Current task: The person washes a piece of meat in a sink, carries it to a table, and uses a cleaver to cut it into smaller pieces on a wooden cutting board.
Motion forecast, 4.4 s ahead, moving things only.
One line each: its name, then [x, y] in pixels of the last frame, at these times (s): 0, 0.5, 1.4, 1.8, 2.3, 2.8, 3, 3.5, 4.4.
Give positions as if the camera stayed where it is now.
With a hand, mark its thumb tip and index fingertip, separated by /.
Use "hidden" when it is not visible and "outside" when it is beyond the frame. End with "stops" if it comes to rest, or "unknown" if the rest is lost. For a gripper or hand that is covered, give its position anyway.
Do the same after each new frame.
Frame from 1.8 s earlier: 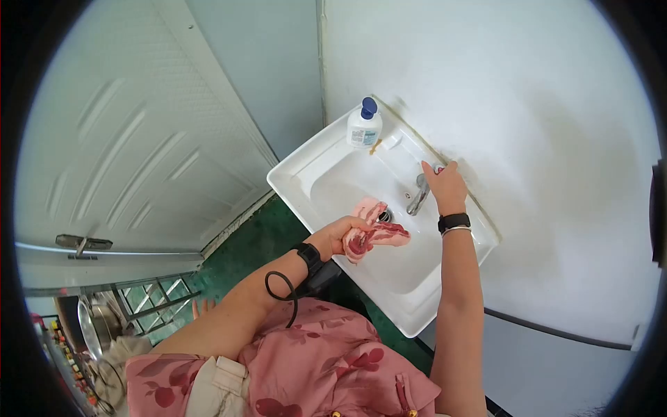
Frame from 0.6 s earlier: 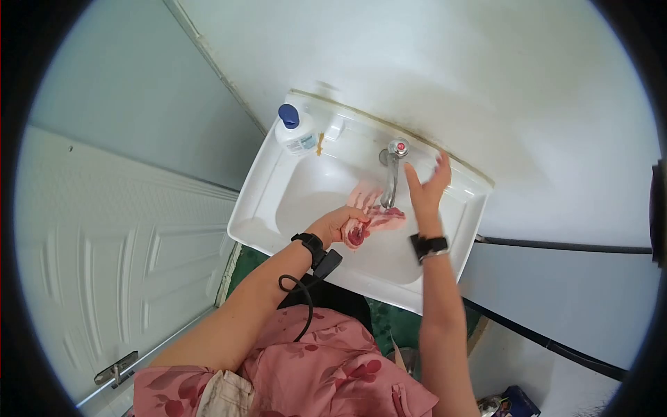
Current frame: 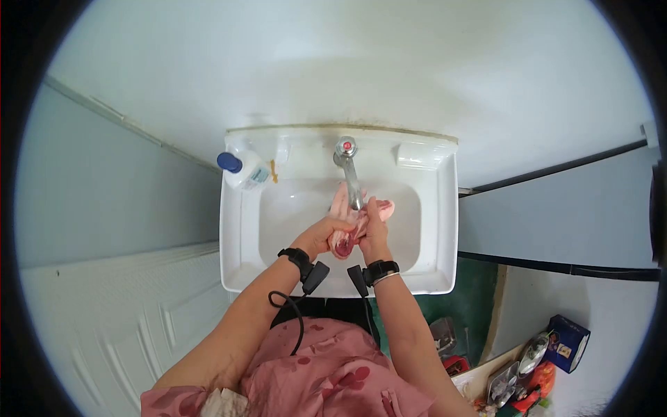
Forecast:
strip of raw pork belly: [354, 221] [342, 221] [359, 218] [368, 218] [357, 228] [368, 220] [380, 215] [382, 217] [370, 217]
left hand: [353, 222]/[359, 214] [345, 230]/[351, 217] [356, 200]/[363, 211] [363, 214]/[360, 205] [366, 202]/[363, 208] [367, 203]/[367, 202] [370, 214]/[368, 212] [361, 221]/[360, 217] [363, 246]/[362, 217]
right hand: [373, 199]/[370, 203] [352, 206]/[375, 204] [350, 210]/[358, 203] [349, 215]/[344, 211] [340, 232]/[342, 227] [356, 218]/[356, 218] [364, 214]/[363, 218] [368, 214]/[368, 214] [365, 209]/[361, 201]

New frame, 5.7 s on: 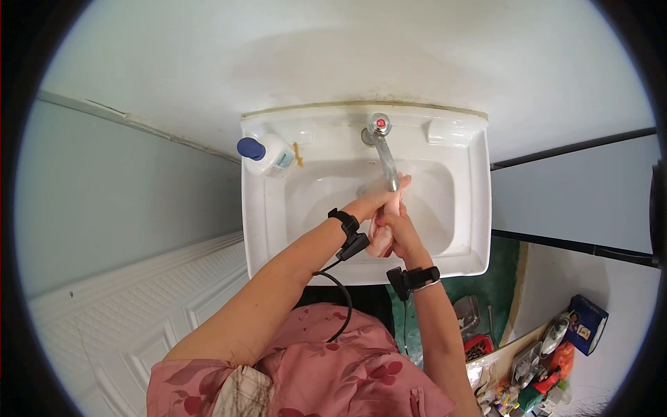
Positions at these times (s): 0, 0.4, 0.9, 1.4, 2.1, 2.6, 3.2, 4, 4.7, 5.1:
strip of raw pork belly: [387, 217] [385, 224] [396, 198] [409, 198] [409, 201] [403, 211] [384, 217] [381, 204] [404, 206] [397, 211]
left hand: [410, 178]/[404, 187] [400, 174]/[400, 189] [391, 199]/[383, 187] [395, 200]/[382, 197] [393, 195]/[395, 201] [402, 201]/[404, 203] [373, 195]/[370, 185] [360, 182]/[363, 182] [398, 200]/[402, 207] [394, 209]/[391, 220]
right hand: [382, 219]/[387, 200] [384, 214]/[381, 202] [392, 196]/[390, 186] [396, 194]/[394, 187] [398, 197]/[397, 191] [391, 216]/[388, 203] [399, 213]/[399, 213] [418, 184]/[403, 178] [415, 203]/[401, 192] [402, 198]/[395, 189]

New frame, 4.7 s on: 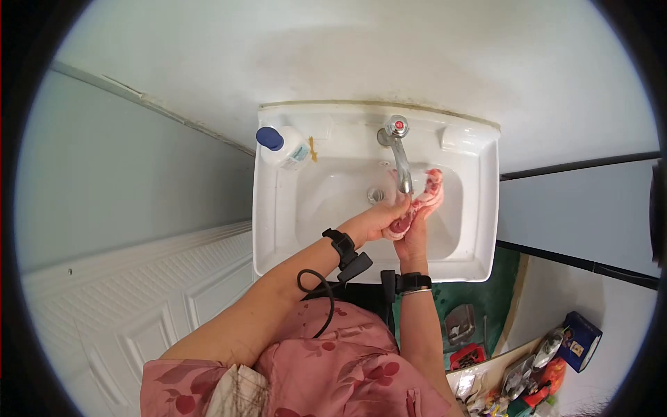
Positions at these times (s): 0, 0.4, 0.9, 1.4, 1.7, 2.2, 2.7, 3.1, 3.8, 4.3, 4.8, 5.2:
strip of raw pork belly: [414, 208] [407, 213] [425, 198] [428, 205] [423, 206] [388, 217] [388, 218] [396, 209] [389, 211] [402, 207] [394, 226] [389, 234]
left hand: [410, 202]/[412, 209] [405, 210]/[400, 220] [398, 187]/[395, 183] [417, 203]/[404, 191] [402, 190]/[395, 193] [414, 205]/[411, 195] [416, 189]/[407, 199] [418, 196]/[413, 202] [391, 189]/[399, 198] [396, 192]/[408, 203] [418, 201]/[413, 183] [410, 188]/[400, 197]
right hand: [425, 206]/[411, 194] [413, 200]/[406, 191] [413, 186]/[409, 183] [421, 191]/[411, 189] [415, 190]/[402, 187] [390, 202]/[379, 200] [379, 221]/[376, 214] [379, 212]/[379, 202] [404, 199]/[415, 195] [394, 193]/[406, 194] [390, 209]/[396, 204] [384, 218]/[393, 214]

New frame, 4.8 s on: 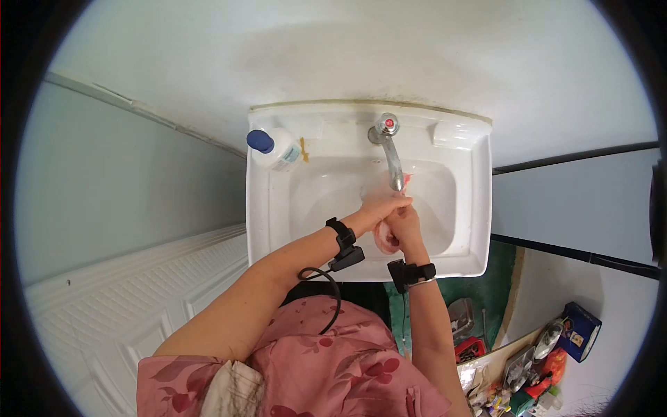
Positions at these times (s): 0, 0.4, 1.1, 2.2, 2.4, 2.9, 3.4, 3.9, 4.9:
strip of raw pork belly: [388, 224] [383, 232] [385, 235] [399, 212] [403, 217] [414, 213] [422, 201] [420, 206] [426, 208]
left hand: [411, 198]/[406, 181] [402, 185]/[393, 195] [405, 191]/[398, 200] [385, 184]/[400, 194] [386, 195]/[393, 204] [382, 176]/[387, 187] [388, 188]/[398, 194] [386, 193]/[381, 190] [394, 132]/[381, 125]
right hand: [383, 207]/[389, 202] [378, 216]/[386, 212] [382, 220]/[392, 217] [400, 224]/[393, 213] [405, 229]/[396, 217] [421, 225]/[407, 208] [405, 194]/[410, 187] [410, 195]/[416, 192] [414, 203]/[424, 194]

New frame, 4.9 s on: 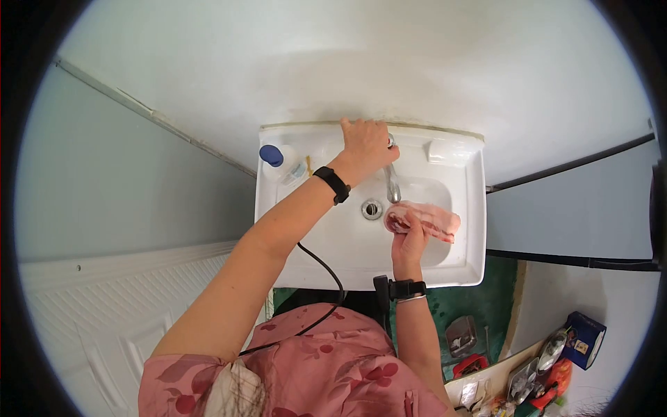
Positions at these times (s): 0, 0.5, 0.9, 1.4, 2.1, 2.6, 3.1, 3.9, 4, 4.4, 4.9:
strip of raw pork belly: [421, 219] [423, 220] [421, 220] [418, 221] [426, 223] [413, 219] [412, 219] [445, 235] [454, 249] [469, 351] outside
chrome tap knob with red cap: [387, 140] [387, 143] [387, 147] [385, 145] [384, 142] [394, 147] [397, 149] [380, 153] stops
left hand: [390, 149]/[378, 142] [388, 150]/[381, 142] [385, 155]/[381, 142] [390, 152]/[383, 149] [384, 152]/[373, 147] [388, 157]/[385, 146] [386, 156]/[391, 149] [438, 247]/[433, 222] [447, 268]/[446, 251] [465, 352]/[464, 345] outside
right hand: [410, 214]/[419, 206] [412, 215]/[421, 208] [411, 214]/[415, 207] [412, 213]/[410, 207] [419, 215]/[418, 210] [405, 213]/[403, 210] [406, 210]/[403, 205] [426, 240]/[422, 237] [431, 260]/[441, 245] [452, 368]/[464, 366] outside

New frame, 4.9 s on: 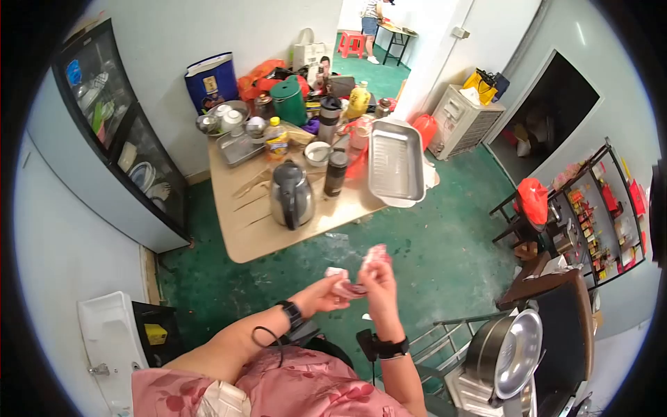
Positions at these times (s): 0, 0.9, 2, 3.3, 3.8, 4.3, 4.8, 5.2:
strip of raw pork belly: [357, 279] [511, 221] [434, 71] [337, 25] [296, 17] [264, 15] [232, 27] [212, 39]
left hand: [343, 274]/[348, 282] [491, 194]/[479, 183] [438, 81]/[435, 82] [341, 29]/[339, 30] [298, 23]/[296, 25] [268, 17]/[266, 18] [236, 25]/[234, 28] [215, 36]/[213, 39]
right hand: [362, 273]/[370, 266] [523, 204]/[527, 200] [437, 70]/[434, 64] [338, 19]/[335, 16] [295, 10]/[291, 9] [262, 10]/[259, 9] [230, 24]/[228, 25] [210, 42]/[211, 42]

